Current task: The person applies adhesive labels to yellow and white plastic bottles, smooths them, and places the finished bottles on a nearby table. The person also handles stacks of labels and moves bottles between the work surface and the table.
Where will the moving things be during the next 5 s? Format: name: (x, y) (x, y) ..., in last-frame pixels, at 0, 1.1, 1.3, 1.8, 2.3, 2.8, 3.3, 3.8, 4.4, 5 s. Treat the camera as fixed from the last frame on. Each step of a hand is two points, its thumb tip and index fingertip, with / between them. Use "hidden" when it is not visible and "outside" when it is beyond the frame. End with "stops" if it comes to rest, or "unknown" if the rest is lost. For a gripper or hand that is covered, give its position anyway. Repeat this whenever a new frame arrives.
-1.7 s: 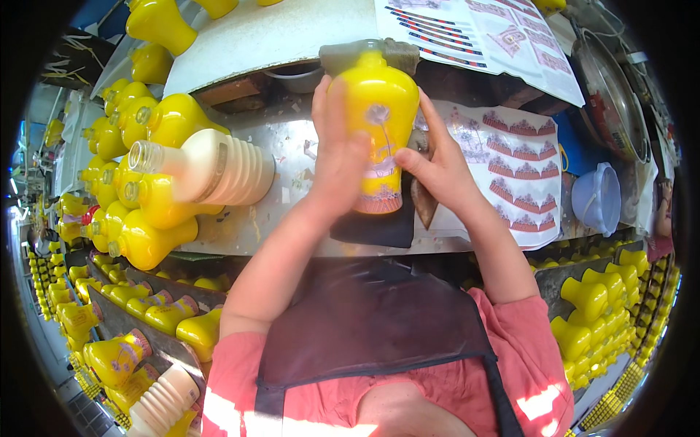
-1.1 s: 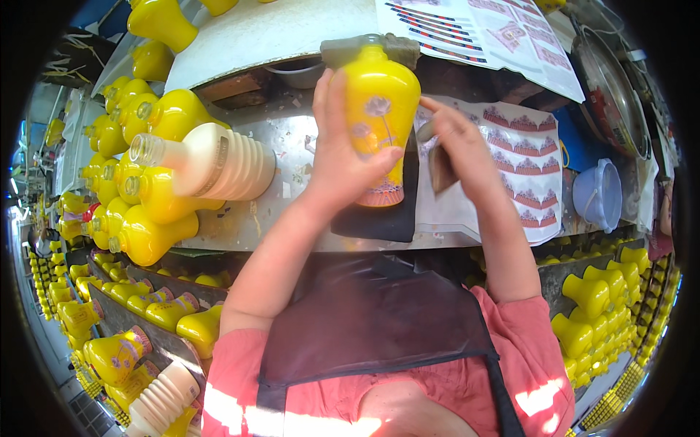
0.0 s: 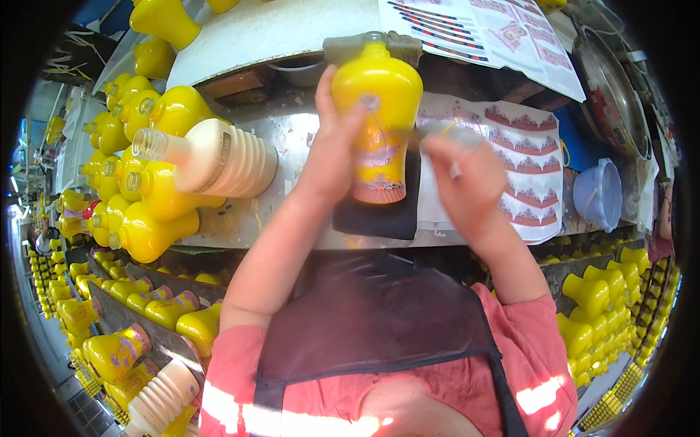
brown scraper: (421, 139) (374, 192) (379, 172) (361, 174) (393, 139) (404, 136) (418, 124) (421, 200) (425, 176) (432, 158)
left hand: (365, 102)/(337, 71) (312, 88)/(349, 66) (305, 90)/(348, 67) (311, 85)/(347, 64) (372, 95)/(349, 68) (349, 90)/(336, 66) (365, 97)/(343, 65) (380, 107)/(342, 64) (363, 99)/(340, 67) (374, 82)/(354, 63)
right hand: (430, 146)/(431, 137) (398, 196)/(389, 190) (402, 192)/(388, 185) (376, 205)/(365, 193) (414, 163)/(405, 154) (405, 136)/(409, 109) (417, 129)/(433, 108) (389, 150)/(405, 110) (405, 117)/(403, 100) (396, 112)/(403, 72)

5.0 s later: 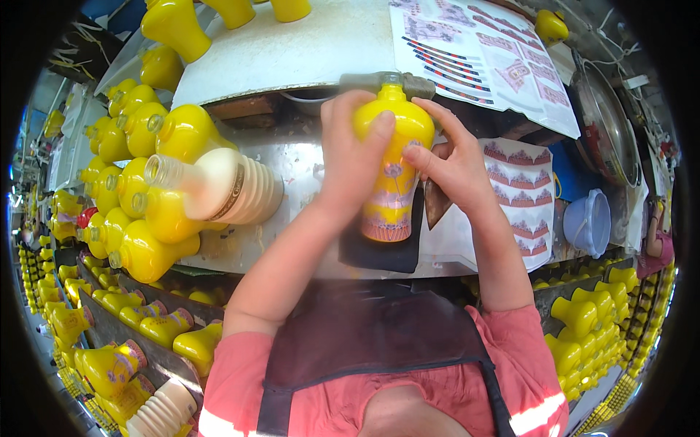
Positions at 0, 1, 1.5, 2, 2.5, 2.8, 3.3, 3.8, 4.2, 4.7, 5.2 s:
brown scraper: (436, 197) (438, 195) (479, 146) (407, 113) (387, 107) (399, 115) (383, 178) (368, 231) (426, 181) (423, 155) (409, 106)
left hand: (387, 121)/(368, 100) (386, 131)/(379, 103) (382, 143)/(373, 103) (392, 169)/(366, 105) (394, 165)/(368, 101) (384, 114)/(384, 97) (397, 114)/(386, 96) (367, 110)/(378, 97) (351, 116)/(363, 96) (382, 146)/(353, 104) (418, 170)/(367, 101)
right hand: (406, 153)/(413, 110) (406, 150)/(418, 103) (486, 94)/(454, 107) (406, 113)/(399, 93) (397, 106)/(398, 90) (420, 143)/(408, 123) (380, 238)/(379, 233) (401, 237)/(383, 235) (423, 193)/(425, 179) (432, 152)/(444, 129) (413, 93)/(411, 77)

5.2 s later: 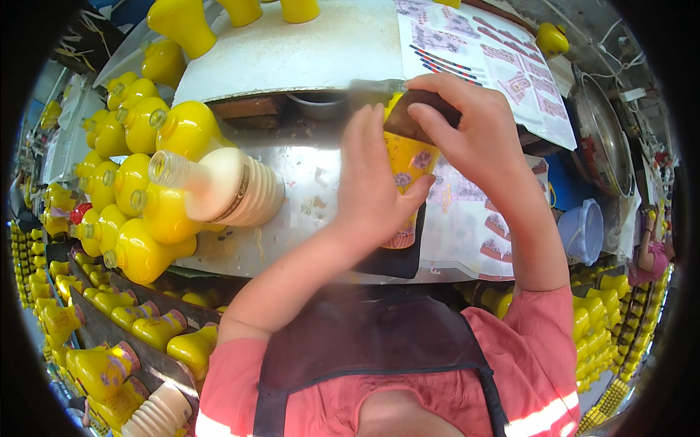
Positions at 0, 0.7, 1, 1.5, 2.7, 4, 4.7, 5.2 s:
yellow bottle with flower decals: (405, 164) (393, 164) (392, 164) (394, 166) (391, 165) (399, 171) (409, 200) (412, 206)
brown scraper: (419, 116) (434, 148) (439, 191) (439, 217) (471, 146) (450, 179) (467, 222) (475, 227)
thin dark label strip: (466, 106) (466, 106) (466, 106) (466, 106) (453, 103) (411, 118) (426, 155) (430, 167)
left hand: (422, 177)/(377, 108) (370, 136)/(354, 112) (354, 118)/(365, 112) (383, 140)/(360, 111) (391, 148)/(361, 107) (389, 111)/(380, 116) (404, 148)/(395, 143) (404, 157)/(395, 154)
right hand: (424, 103)/(422, 87) (449, 164)/(448, 149) (449, 194)/(442, 181) (420, 174)/(436, 123) (474, 109)/(462, 119) (431, 120)/(434, 126) (447, 154)/(451, 158) (448, 164)/(451, 162)

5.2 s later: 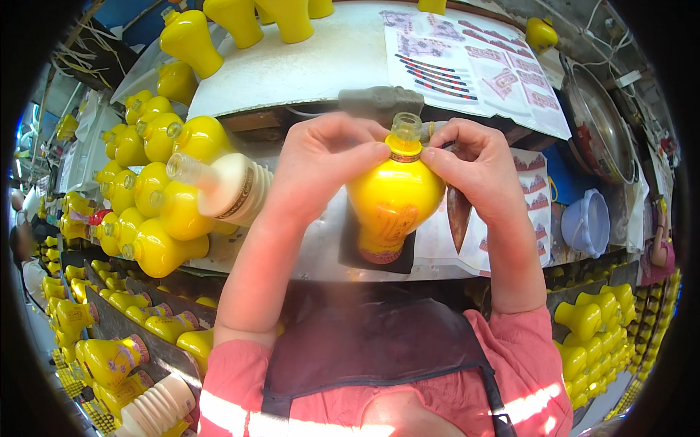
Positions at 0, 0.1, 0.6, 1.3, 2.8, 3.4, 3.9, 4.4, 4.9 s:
yellow bottle with flower decals: (394, 197) (394, 197) (395, 205) (389, 212) (396, 223) (392, 232) (393, 227) (384, 214) (383, 211)
brown scraper: (458, 214) (459, 216) (463, 223) (465, 230) (457, 248) (443, 256) (444, 254) (445, 227) (441, 227)
thin dark label strip: (405, 158) (405, 160) (403, 173) (394, 192) hidden hidden (418, 211) (392, 196) (390, 190)
left hand: (382, 152)/(374, 150) (382, 154)/(374, 151) (380, 166)/(378, 162) (376, 171)/(374, 162) (406, 182)/(397, 146) (399, 197)/(389, 170) (387, 198)/(382, 175) (361, 175)/(370, 152) (362, 171)/(370, 144)
right hand: (425, 156)/(430, 155) (426, 159)/(429, 155) (428, 172)/(409, 146) (422, 187)/(412, 156) (420, 188)/(428, 182) (419, 186)/(424, 183) (430, 185)/(431, 176) (411, 174)/(407, 156) (406, 170)/(409, 162)

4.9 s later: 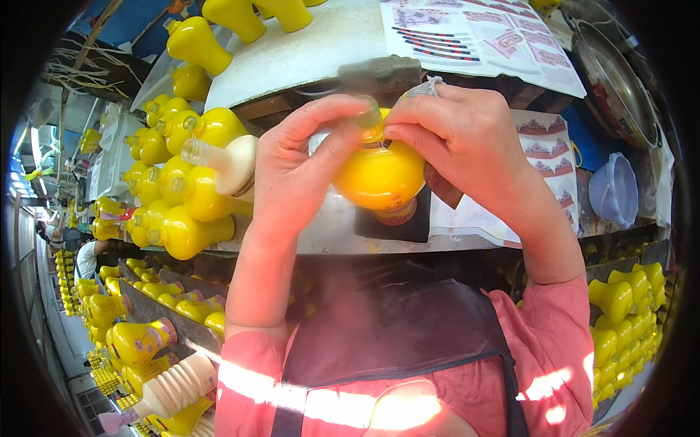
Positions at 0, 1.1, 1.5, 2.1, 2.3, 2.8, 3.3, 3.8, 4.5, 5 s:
yellow bottle with flower decals: (381, 172) (383, 170) (384, 168) (383, 167) (383, 167) (378, 166) (380, 158) stops
brown scraper: (443, 185) (443, 178) (443, 178) (441, 181) (438, 185) (425, 227) (441, 207) (436, 166) stops
thin dark label strip: (374, 144) (380, 138) (382, 136) (382, 134) (380, 132) (376, 127) (376, 125) (368, 115) stops
left hand: (354, 134)/(360, 107) (369, 135)/(358, 102) (365, 134)/(359, 101) (351, 137)/(358, 99) (359, 120)/(361, 101) (362, 110)/(358, 99) (360, 107)/(357, 93) (348, 124)/(341, 90) (345, 120)/(343, 87) (341, 121)/(342, 90)
right hand: (400, 128)/(400, 120) (397, 123)/(397, 114) (397, 125)/(402, 115) (394, 121)/(400, 113) (395, 121)/(399, 114) (406, 154)/(390, 121) (408, 139)/(394, 110) (388, 106)/(385, 102) stops

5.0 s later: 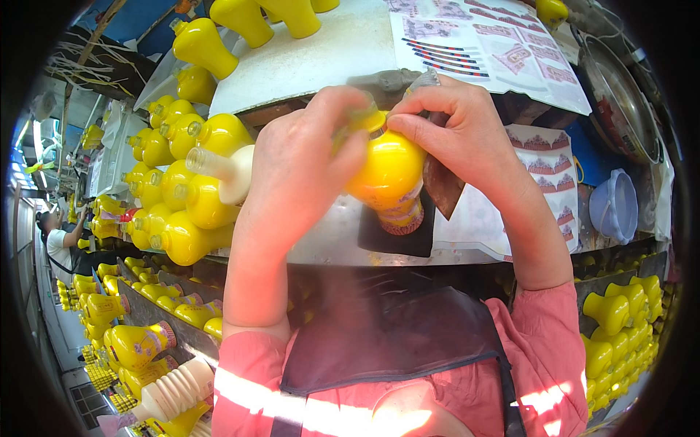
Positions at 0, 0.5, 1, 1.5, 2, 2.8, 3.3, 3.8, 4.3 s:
brown scraper: (443, 186) (442, 196) (429, 242) (428, 256) (438, 236) (464, 197) (454, 187) (450, 188) (460, 189)
thin dark label strip: (377, 132) (383, 144) (390, 158) (391, 169) (399, 158) (396, 141) (397, 127) stops
left hand: (351, 137)/(352, 105) (360, 128)/(362, 115) (379, 131)/(372, 123) (370, 161)/(379, 120) (383, 164)/(384, 118) (388, 119)/(383, 107) (385, 133)/(390, 93) unknown
right hand: (402, 125)/(398, 119) (385, 140)/(403, 121) (411, 173)/(407, 136) (404, 193)/(410, 169) (418, 158)/(424, 158) (412, 135)/(409, 116) (415, 115)/(419, 115) (411, 116)/(419, 110) (410, 115)/(419, 106)

